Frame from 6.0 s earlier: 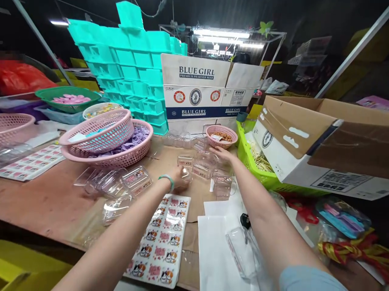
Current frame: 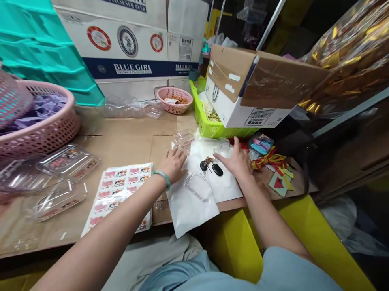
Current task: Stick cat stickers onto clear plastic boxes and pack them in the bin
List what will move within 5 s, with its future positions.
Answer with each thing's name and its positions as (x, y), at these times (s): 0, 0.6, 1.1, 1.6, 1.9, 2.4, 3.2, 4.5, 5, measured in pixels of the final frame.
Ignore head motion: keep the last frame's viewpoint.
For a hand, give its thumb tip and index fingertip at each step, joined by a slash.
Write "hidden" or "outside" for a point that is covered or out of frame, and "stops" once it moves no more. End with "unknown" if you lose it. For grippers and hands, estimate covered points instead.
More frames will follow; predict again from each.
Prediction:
clear plastic box: (199, 187) (199, 187) (191, 169) (158, 141) (159, 138) (160, 132) (136, 125) hidden outside
clear plastic box: (224, 150) (228, 148) (216, 148) (191, 142) (185, 137) (183, 133) (155, 119) hidden outside
left hand: (186, 169)/(187, 160) (187, 191)/(200, 171) (188, 180)/(190, 162) (155, 132)/(158, 140) unknown
right hand: (217, 154)/(233, 138) (228, 143)/(228, 140) (210, 146)/(209, 144) (190, 136)/(191, 129) (184, 128)/(186, 125) (183, 125)/(184, 124) (160, 113)/(159, 111) unknown

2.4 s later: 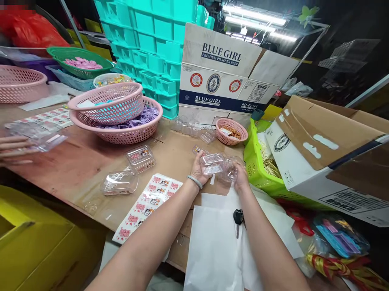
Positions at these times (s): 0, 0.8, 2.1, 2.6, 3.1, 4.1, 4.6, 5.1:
clear plastic box: (212, 163) (196, 150) outside outside hidden hidden hidden hidden
clear plastic box: (229, 169) (213, 151) outside outside hidden hidden hidden hidden
left hand: (204, 150)/(210, 155) (181, 141)/(194, 146) unknown
right hand: (233, 162)/(234, 161) (218, 146)/(217, 143) outside outside outside outside outside unknown

